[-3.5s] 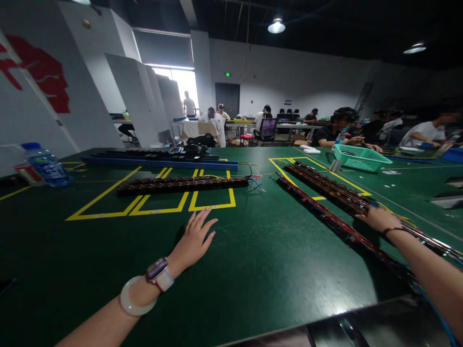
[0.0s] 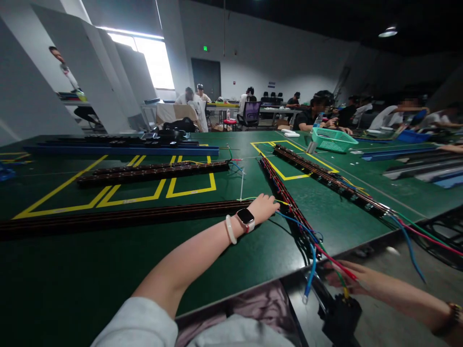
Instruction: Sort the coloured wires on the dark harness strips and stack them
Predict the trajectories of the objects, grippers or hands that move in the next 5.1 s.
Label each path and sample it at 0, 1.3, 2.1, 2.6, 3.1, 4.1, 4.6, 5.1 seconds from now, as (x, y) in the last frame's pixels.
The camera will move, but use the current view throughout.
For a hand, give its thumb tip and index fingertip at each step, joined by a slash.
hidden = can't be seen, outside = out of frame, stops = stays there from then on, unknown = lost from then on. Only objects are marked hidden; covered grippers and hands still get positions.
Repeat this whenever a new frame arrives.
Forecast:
dark harness strip with blue and yellow-green wires: (123, 218) (124, 228) (128, 229) (124, 228) (109, 230) (68, 220) (65, 211) (64, 206)
dark harness strip with red wires: (282, 196) (284, 190) (283, 190) (293, 187) stops
left hand: (277, 212)/(275, 208) (283, 241)/(285, 242) (315, 252)/(305, 246) (303, 257)/(299, 239) (225, 237)/(229, 215) (127, 224)/(128, 217) (205, 214)/(217, 221) (205, 209)/(209, 212)
right hand: (335, 269)/(323, 270) (344, 247)/(348, 265) (337, 248)/(339, 264) (369, 227)/(379, 247) (371, 199)/(368, 195) (201, 219)/(211, 218) (207, 220)/(208, 219) (208, 221)/(205, 219)

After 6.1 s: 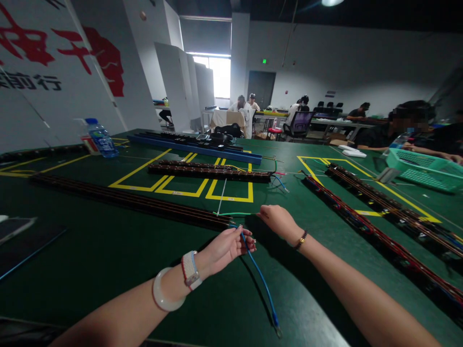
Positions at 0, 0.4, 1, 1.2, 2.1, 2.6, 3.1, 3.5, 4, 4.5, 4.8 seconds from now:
left hand: (243, 227)/(249, 233) (244, 228)/(250, 233) (245, 224)/(247, 239) (244, 225)/(249, 237) (239, 222)/(248, 227) (238, 224)/(242, 228) (238, 219)/(247, 230) (241, 225)/(246, 232) (241, 228)/(246, 232) (240, 227)/(242, 247) (236, 237)/(236, 251)
right hand: (259, 214)/(263, 217) (254, 219)/(263, 222) (259, 213)/(266, 218) (259, 213)/(265, 216) (248, 229)/(246, 230) (241, 238)/(245, 234) (248, 249)/(249, 247) (261, 214)/(262, 218) (253, 221)/(254, 220) (254, 217)/(254, 213) (238, 249)/(240, 213)

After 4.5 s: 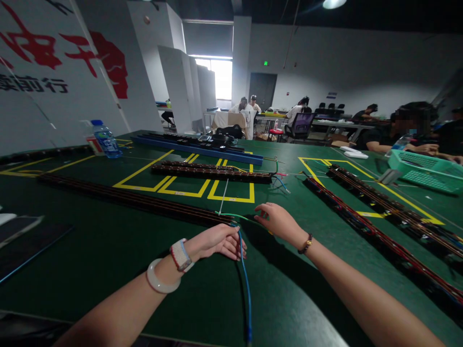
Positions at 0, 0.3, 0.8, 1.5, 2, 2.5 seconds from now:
left hand: (242, 227)/(243, 246) (238, 236)/(238, 251) (242, 226)/(251, 233) (242, 226)/(244, 229) (243, 222)/(252, 230) (243, 226)/(245, 234)
right hand: (256, 217)/(255, 213) (240, 248)/(241, 213) (250, 232)/(247, 232) (245, 239)/(246, 235) (253, 256)/(252, 252) (265, 214)/(267, 220)

